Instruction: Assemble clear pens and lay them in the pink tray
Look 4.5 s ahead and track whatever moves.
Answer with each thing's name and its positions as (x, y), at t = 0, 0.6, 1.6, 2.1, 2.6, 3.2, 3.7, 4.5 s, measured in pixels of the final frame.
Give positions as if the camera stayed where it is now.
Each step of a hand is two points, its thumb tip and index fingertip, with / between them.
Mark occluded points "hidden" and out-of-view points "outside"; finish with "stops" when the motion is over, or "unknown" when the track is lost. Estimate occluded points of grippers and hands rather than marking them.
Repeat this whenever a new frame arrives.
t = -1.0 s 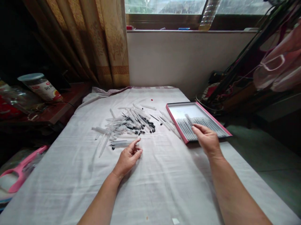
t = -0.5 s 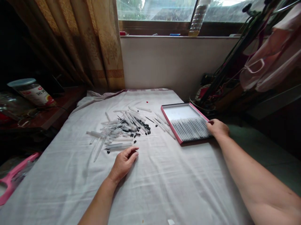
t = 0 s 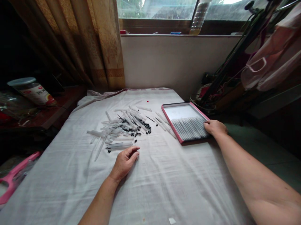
left hand: (137, 153)/(139, 149) (136, 150)/(137, 153) (124, 142)/(129, 145) (124, 142)/(129, 145) (125, 142)/(129, 145) (126, 143)/(129, 145) stops
right hand: (204, 124)/(203, 123) (175, 116)/(173, 115) (145, 131)/(146, 132) (152, 126)/(152, 127) (148, 129)/(148, 128) (151, 130)/(151, 128) (151, 130)/(151, 128) (154, 129)/(154, 129)

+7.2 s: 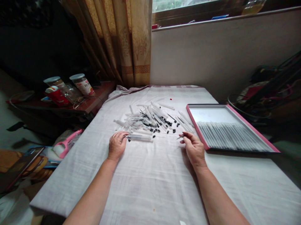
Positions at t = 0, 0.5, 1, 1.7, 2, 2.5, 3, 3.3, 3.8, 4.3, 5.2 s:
clear pen barrel: hidden hidden hidden (132, 121) (144, 133) (149, 144) (157, 144) (143, 132) (153, 139) (158, 145) (160, 147)
black ink refill: (181, 137) (195, 137) (185, 135) (173, 133) (164, 140) (170, 147) hidden hidden hidden hidden hidden
small black end plug: hidden hidden hidden (174, 130) (174, 130) (174, 130) (174, 130) (174, 130) (173, 130) (169, 141) (169, 147)
left hand: (125, 138)/(129, 135) (125, 137)/(128, 134) (126, 129)/(128, 126) (128, 119)/(128, 119) (140, 130)/(138, 132) (148, 143)/(146, 142) (151, 147)/(153, 145) (144, 139)/(145, 139) (147, 144)/(149, 141) (150, 149)/(154, 145) (151, 150)/(155, 146)
right hand: (184, 136)/(182, 133) (190, 133)/(189, 132) (183, 136)/(180, 132) (176, 139)/(171, 133) (168, 144)/(163, 140) (173, 140)/(172, 146) (169, 124)/(160, 125) (176, 130)/(175, 128) (174, 132)/(171, 131) (170, 140)/(167, 140) (170, 144)/(167, 146)

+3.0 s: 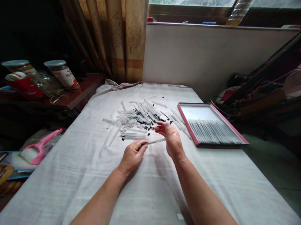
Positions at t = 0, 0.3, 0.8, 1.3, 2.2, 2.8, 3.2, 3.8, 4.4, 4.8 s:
clear pen barrel: (153, 142) (140, 130) (149, 137) (155, 143) (156, 145) stops
small black end plug: (168, 128) (168, 128) (168, 128) (166, 138) (166, 144) (165, 143) (165, 143) (165, 144) (164, 144) hidden
left hand: (147, 146)/(150, 143) (141, 138)/(141, 138) (143, 143)/(145, 139) (147, 148)/(150, 143) (147, 148)/(151, 145) (147, 148)/(151, 144) stops
right hand: (168, 122)/(157, 123) (170, 127)/(169, 126) (168, 129)/(165, 129) (167, 138)/(163, 138) (166, 142)/(163, 144) (166, 144)/(163, 142) (166, 143)/(163, 142) (165, 143)/(164, 146) (166, 143)/(165, 148) (163, 147)/(160, 147)

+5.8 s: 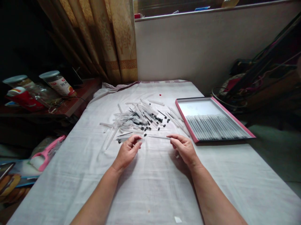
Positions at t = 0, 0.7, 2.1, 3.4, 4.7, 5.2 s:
clear pen barrel: (159, 137) (158, 145) (239, 114) (223, 116) hidden hidden
clear pen cap: (139, 140) (146, 146) (233, 108) hidden hidden hidden
black ink refill: (162, 114) (162, 114) (162, 114) (162, 114) (162, 114) (161, 128)
left hand: (140, 141)/(140, 138) (147, 148)/(148, 145) (149, 147)/(149, 143) (147, 147)/(149, 145) (145, 147)/(148, 145) (131, 139)/(132, 135)
right hand: (171, 138)/(166, 137) (169, 143)/(165, 143) (242, 119)/(242, 117) (222, 114)/(219, 113) (163, 124)/(163, 118) (168, 133)/(167, 130)

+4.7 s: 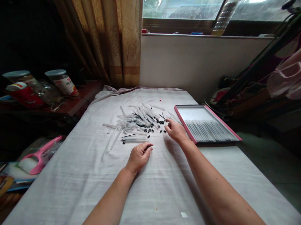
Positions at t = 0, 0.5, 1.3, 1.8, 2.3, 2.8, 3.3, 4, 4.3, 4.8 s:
black ink refill: (164, 117) (165, 129) (165, 133) (164, 136) (163, 137) hidden hidden hidden hidden hidden
clear pen barrel: hidden hidden (141, 137) (146, 139) (147, 140) (153, 144) (142, 136) (154, 145) stops
small black end plug: (149, 136) (149, 136) (149, 136) (149, 136) (149, 136) (149, 136) (149, 136) (164, 141) (163, 143) (161, 144)
left hand: (150, 148)/(153, 146) (135, 140)/(136, 136) (138, 141)/(140, 139) (142, 142)/(143, 140) (144, 143)/(144, 140) (151, 148)/(153, 143) (139, 142)/(141, 137) (150, 150)/(152, 145) stops
right hand: (166, 126)/(165, 121) (172, 135)/(170, 131) (182, 131)/(178, 133) (181, 131)/(177, 133) (180, 131)/(174, 134) (156, 148)/(155, 135) (150, 137)/(148, 137) (165, 140)/(165, 142) (163, 143)/(162, 142) (163, 146)/(160, 145)

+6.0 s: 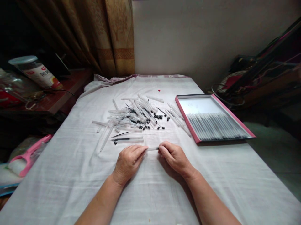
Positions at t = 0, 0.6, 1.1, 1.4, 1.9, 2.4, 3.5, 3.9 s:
clear pen barrel: (150, 149) (150, 149) (150, 149) (150, 149) (152, 150) (152, 145) (157, 144) (158, 141)
left hand: (144, 153)/(148, 148) (144, 153)/(148, 148) (144, 154)/(148, 149) (144, 154)/(148, 149) (145, 154)/(149, 149) (136, 146)/(137, 143) (142, 147)/(141, 142) (141, 150)/(141, 146)
right hand: (160, 148)/(159, 153) (159, 150)/(158, 149) (160, 149)/(159, 153) (159, 150)/(158, 152) (160, 147)/(160, 156) (163, 147)/(160, 146) (171, 144)/(166, 143) (171, 142)/(167, 141)

